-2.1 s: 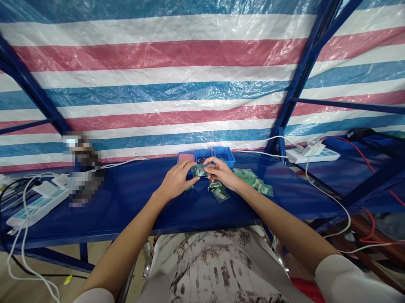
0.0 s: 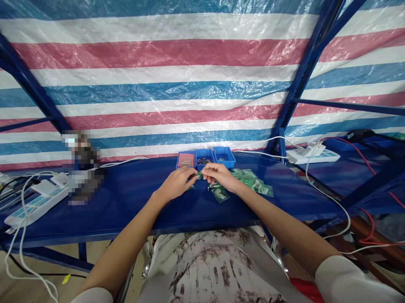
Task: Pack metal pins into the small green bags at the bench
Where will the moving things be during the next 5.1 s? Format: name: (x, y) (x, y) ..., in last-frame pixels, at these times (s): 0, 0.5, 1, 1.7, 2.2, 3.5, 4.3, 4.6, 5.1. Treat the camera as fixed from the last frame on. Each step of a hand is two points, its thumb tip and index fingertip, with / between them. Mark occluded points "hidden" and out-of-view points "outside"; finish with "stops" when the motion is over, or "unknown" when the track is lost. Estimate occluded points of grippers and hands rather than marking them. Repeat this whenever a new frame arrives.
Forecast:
small green bag: (199, 175) (199, 175) (199, 173) (197, 167) (197, 171) (198, 176) (201, 173) (200, 171) (204, 164)
left hand: (198, 177)/(198, 177) (197, 176)/(196, 178) (196, 174)/(195, 176) (192, 168)/(192, 169) (194, 171)/(196, 167) (198, 174)/(193, 179) (198, 177)/(199, 171) (197, 173)/(194, 175) (198, 178)/(191, 177)
right hand: (202, 171)/(204, 175) (202, 170)/(205, 178) (202, 171)/(203, 174) (202, 171)/(203, 172) (203, 170)/(205, 171) (201, 172)/(203, 173) (202, 170)/(201, 166) (205, 166)/(200, 169) (205, 163)/(212, 168)

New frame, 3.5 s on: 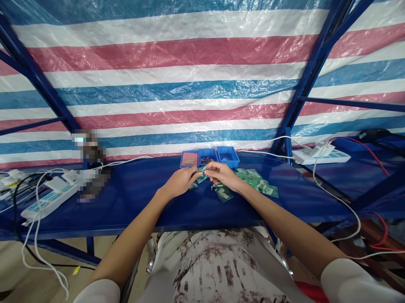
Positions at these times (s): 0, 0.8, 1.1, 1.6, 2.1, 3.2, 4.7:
small green bag: (201, 175) (204, 172) (204, 170) (207, 164) (226, 158) stops
small green bag: (193, 185) (193, 185) (193, 185) (193, 185) (192, 183) (200, 178) (204, 170)
left hand: (201, 174)/(196, 178) (201, 176)/(202, 170) (201, 173)/(197, 174) (201, 177)/(195, 177) (201, 189)/(193, 181) (200, 173)/(208, 171) (201, 174)/(204, 161)
right hand: (205, 172)/(207, 172) (206, 169)/(205, 166) (208, 166)/(204, 168) (209, 163)/(215, 167) (228, 151)/(233, 150) (202, 176)/(204, 181) (203, 175)/(204, 176)

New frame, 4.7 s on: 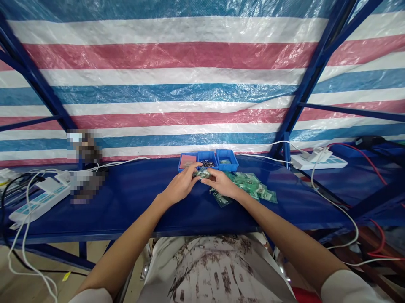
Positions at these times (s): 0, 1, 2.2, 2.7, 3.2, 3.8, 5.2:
left hand: (199, 177)/(202, 164) (198, 177)/(196, 179) (200, 179)/(198, 178) (202, 181)/(203, 167) (202, 180)/(204, 166) (204, 184)/(204, 166) (202, 177)/(204, 171)
right hand: (202, 179)/(203, 179) (201, 178)/(210, 180) (201, 177)/(203, 179) (205, 173)/(210, 177) (208, 171)/(213, 175) (207, 172)/(209, 173) (208, 171)/(206, 172)

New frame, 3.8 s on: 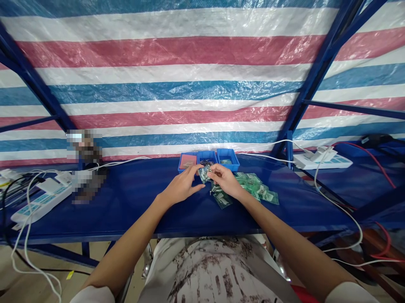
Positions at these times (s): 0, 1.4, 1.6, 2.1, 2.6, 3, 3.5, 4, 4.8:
small green bag: (204, 173) (204, 175) (205, 175) (204, 175) (217, 177) (225, 180) stops
left hand: (204, 185)/(204, 167) (202, 178)/(204, 172) (201, 177)/(202, 175) (204, 176)/(205, 172) (199, 181)/(198, 176) (195, 191)/(195, 194) (188, 190)/(187, 196) (186, 190)/(186, 196) (186, 193)/(187, 200)
right hand: (207, 173)/(209, 174) (208, 172)/(206, 172) (211, 174)/(205, 174) (207, 175)/(209, 176) (220, 176)/(223, 177) (227, 180)/(230, 178) (231, 180)/(233, 183) stops

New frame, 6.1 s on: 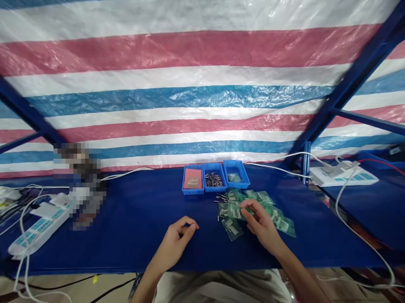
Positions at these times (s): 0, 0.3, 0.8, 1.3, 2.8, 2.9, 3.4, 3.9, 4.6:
small green bag: (236, 207) (236, 204) (227, 200) (223, 202) (222, 207) (222, 206) (223, 205) (218, 200) (221, 203)
left hand: (196, 225)/(197, 231) (212, 214)/(213, 210) (225, 213)/(223, 196) (220, 205)/(221, 202) (219, 207)/(219, 204) (218, 206)/(219, 204) (214, 203)/(221, 193) (216, 201)/(215, 207) (219, 205)/(219, 204)
right hand: (242, 209)/(241, 208) (243, 208)/(241, 205) (236, 196)/(235, 196) (231, 202)/(228, 199) (228, 206)/(225, 205) (228, 207)/(224, 203) (231, 203)/(228, 207) (227, 206)/(222, 201) (227, 205)/(225, 207)

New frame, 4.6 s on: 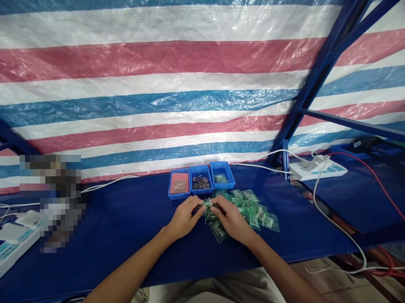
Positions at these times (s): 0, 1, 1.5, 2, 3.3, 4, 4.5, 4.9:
small green bag: (208, 205) (209, 205) (209, 205) (209, 204) (204, 200) (220, 177) stops
left hand: (205, 207)/(206, 206) (204, 210)/(207, 194) (205, 209)/(207, 204) (207, 207)/(206, 207) (202, 203)/(203, 204) (212, 219)/(205, 211) (205, 211)/(204, 208) (212, 226)/(208, 209)
right hand: (213, 206)/(212, 208) (216, 205)/(213, 206) (213, 205)/(218, 212) (212, 207)/(209, 204) (215, 206)/(205, 208) (229, 187)/(224, 182) (208, 215)/(207, 207) (215, 225)/(213, 214)

